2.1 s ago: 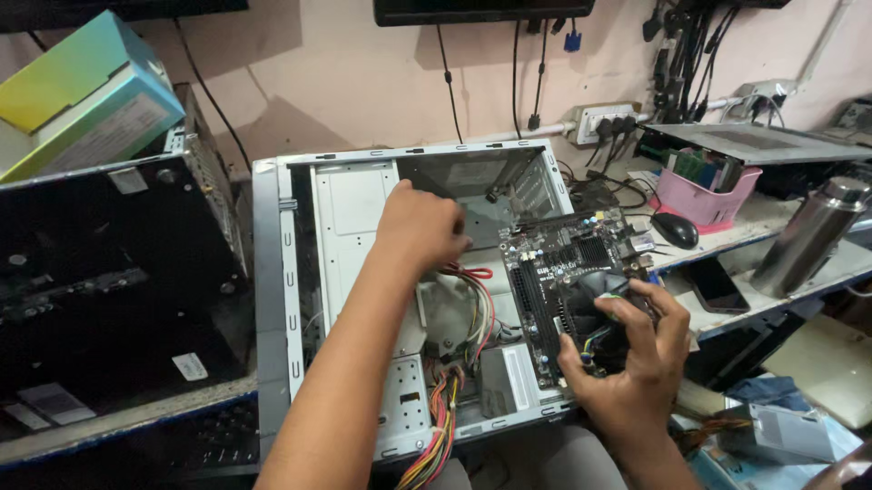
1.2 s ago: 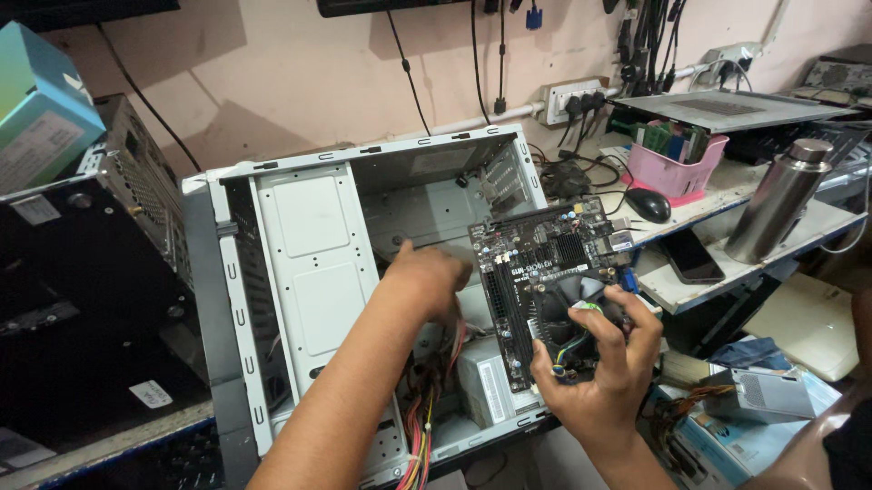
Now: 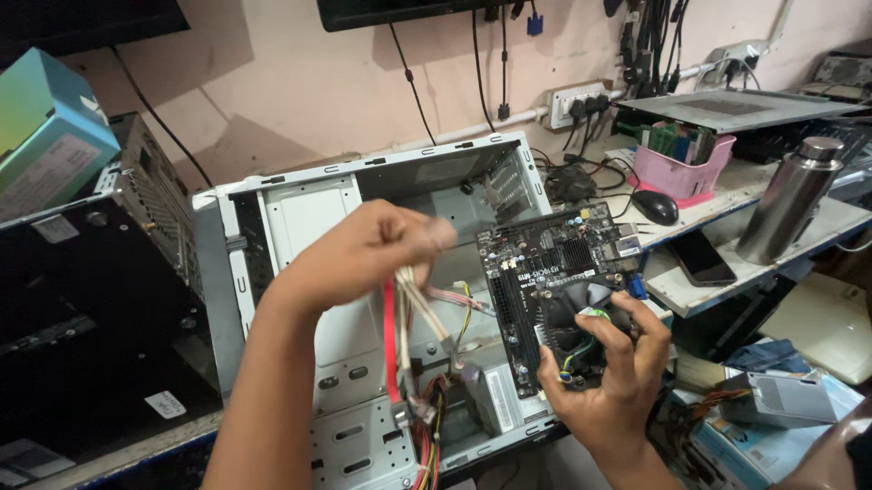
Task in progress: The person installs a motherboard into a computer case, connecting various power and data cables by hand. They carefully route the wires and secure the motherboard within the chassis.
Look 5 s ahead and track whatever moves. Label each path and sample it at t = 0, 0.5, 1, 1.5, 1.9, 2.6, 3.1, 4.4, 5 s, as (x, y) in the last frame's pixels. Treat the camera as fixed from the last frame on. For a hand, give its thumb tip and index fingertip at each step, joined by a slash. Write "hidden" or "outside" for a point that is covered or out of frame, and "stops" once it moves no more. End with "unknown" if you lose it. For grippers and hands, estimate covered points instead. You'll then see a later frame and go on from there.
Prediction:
bundle of red and white cables: (405, 302) (413, 314) (421, 326) (428, 336) (434, 334) (436, 326) (436, 326) (434, 326) (441, 325)
left hand: (455, 235)/(418, 283) (430, 337)/(430, 306) (433, 324)/(432, 322) (480, 261)/(464, 263) (493, 266)/(491, 280) (479, 248)/(471, 246) (476, 256)/(470, 251) (474, 257)/(463, 237) (477, 251)/(469, 238)

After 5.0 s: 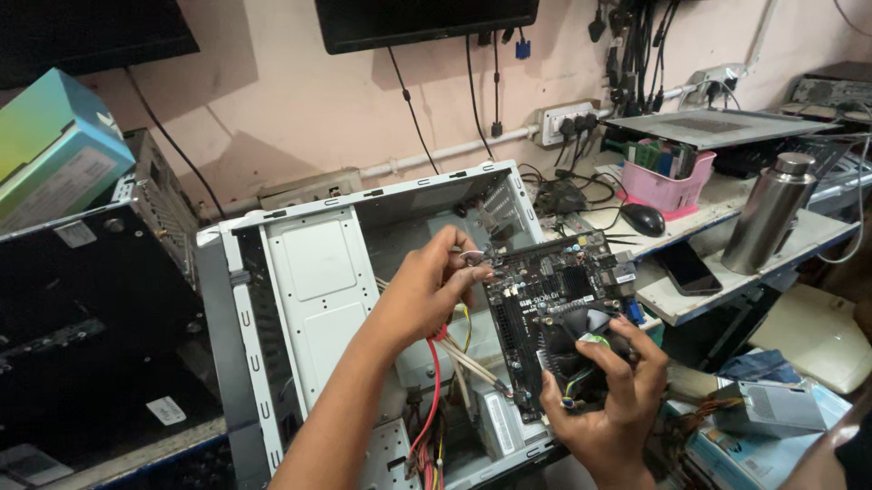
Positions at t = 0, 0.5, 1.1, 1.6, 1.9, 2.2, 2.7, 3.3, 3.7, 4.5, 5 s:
left hand: (477, 270)/(469, 258) (477, 271)/(478, 269) (469, 257)/(481, 260) (481, 278)/(462, 277) (481, 282)/(479, 276) (479, 278)/(483, 272) (469, 264)/(471, 247) (464, 261)/(491, 256) (459, 262)/(482, 239) (459, 259)/(477, 232) (464, 264)/(477, 234)

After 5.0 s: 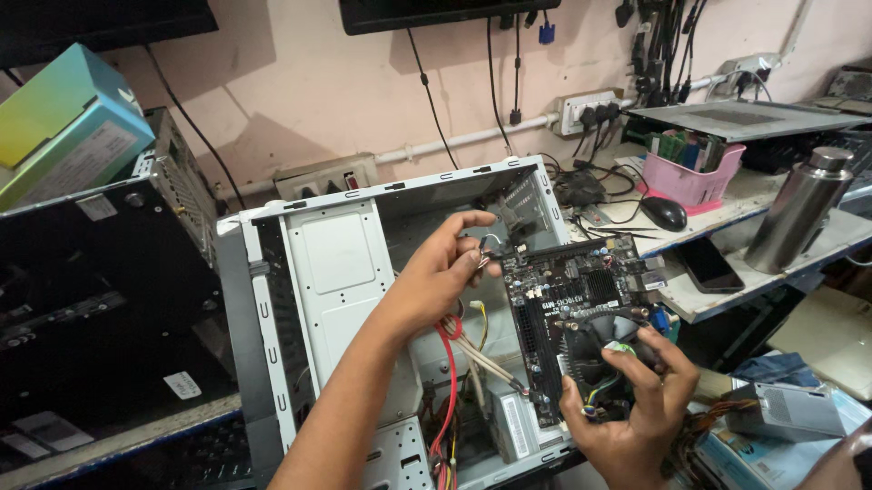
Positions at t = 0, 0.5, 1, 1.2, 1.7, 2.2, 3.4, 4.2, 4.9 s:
left hand: (482, 253)/(495, 223) (495, 264)/(502, 250) (482, 272)/(500, 247) (481, 275)/(500, 244) (493, 277)/(504, 241) (491, 279)/(484, 252) (489, 282)/(472, 281) (504, 270)/(505, 258) (502, 259)/(498, 259)

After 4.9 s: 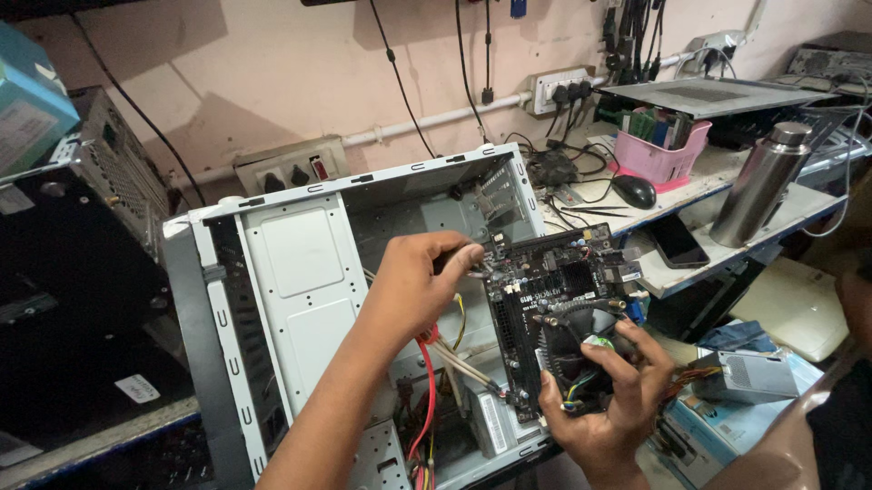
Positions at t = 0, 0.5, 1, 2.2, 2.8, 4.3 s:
black motherboard with CPU fan: (563, 317) (560, 316) (561, 318) (555, 286) (556, 282) (524, 262)
bundle of red and white cables: (431, 344) (435, 342) (433, 350) (436, 307) (434, 274) (397, 265)
left hand: (477, 250)/(473, 249) (465, 254)/(462, 249) (476, 254)/(471, 248) (481, 215)/(484, 199) (455, 183)/(455, 166) (422, 216)/(427, 212)
right hand: (550, 374)/(591, 348) (550, 372)/(591, 346) (551, 372)/(590, 344) (544, 345)/(579, 317) (542, 330)/(572, 305) (525, 299)/(553, 253)

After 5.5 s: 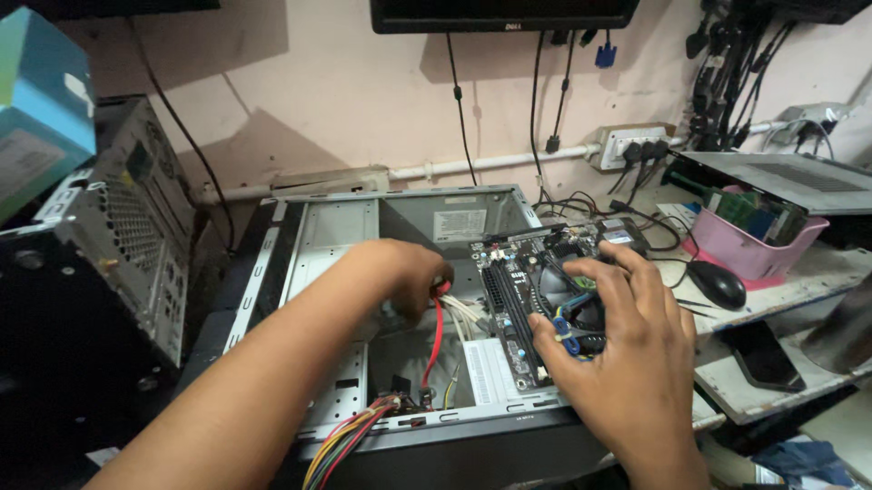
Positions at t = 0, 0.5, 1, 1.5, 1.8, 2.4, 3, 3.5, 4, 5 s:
black motherboard with CPU fan: (561, 302) (556, 305) (576, 308) (548, 296) (531, 297) (574, 302) (553, 297) (573, 300) (550, 279) (491, 312)
bundle of red and white cables: (447, 299) (393, 256) (342, 214) (348, 225) (345, 225) (314, 187) (370, 229) (462, 263) (437, 237) (429, 213)
left hand: (415, 316)/(437, 292) (427, 202)/(421, 170) (331, 202)/(263, 136) (342, 196)/(377, 163) (332, 223)/(341, 210) (395, 232)/(382, 196) (423, 279)/(426, 262) (463, 341)/(487, 305) (461, 340)/(478, 296) (456, 343)/(458, 288)
right hand: (540, 324)/(573, 268) (528, 343)/(566, 280) (552, 324)/(586, 270) (526, 314)/(569, 264) (569, 296)/(573, 264) (607, 313)/(634, 267) (559, 334)/(579, 260) (588, 344)/(607, 263) (547, 315)/(565, 244) (477, 310)/(468, 277)

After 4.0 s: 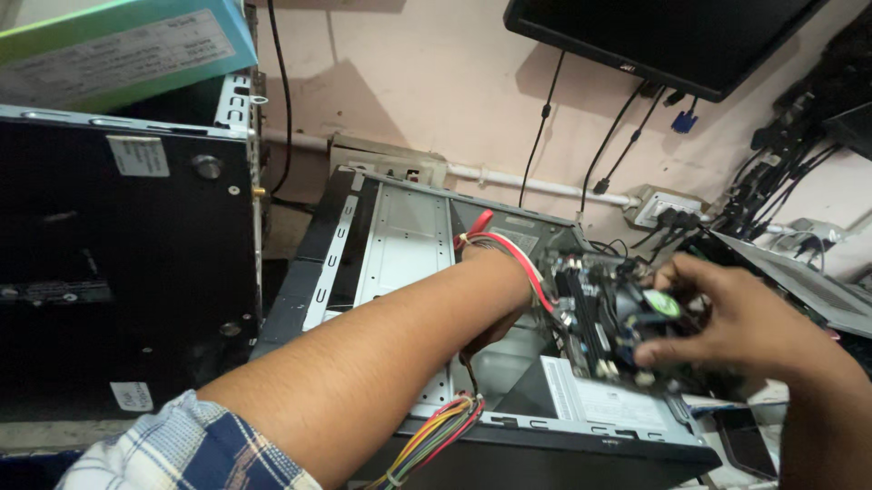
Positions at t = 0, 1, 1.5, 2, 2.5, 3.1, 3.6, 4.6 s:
black motherboard with CPU fan: (634, 324) (546, 336) (552, 321) (538, 320) (529, 315) (530, 306) (523, 298) (510, 299)
bundle of red and white cables: (505, 249) (515, 225) (501, 224) (510, 233) (512, 223) (512, 223) (516, 218) (526, 222)
yellow and black power cable: (471, 374) (471, 374) (471, 374) (471, 374) (471, 374) (471, 374) (489, 355) (524, 373)
left hand: (511, 355)/(529, 317) (519, 358)/(519, 304) (518, 349)/(506, 291) (513, 336)/(522, 295) (500, 338)/(494, 312) (498, 334)/(485, 287) (511, 320)/(491, 286) (482, 334)/(479, 296)
right hand: (629, 358)/(653, 295) (526, 329)/(520, 295) (526, 297)/(522, 263) (528, 292)/(515, 267) (529, 297)/(531, 288) (538, 371)/(493, 362) (538, 363)/(488, 349) (530, 330)/(526, 331)

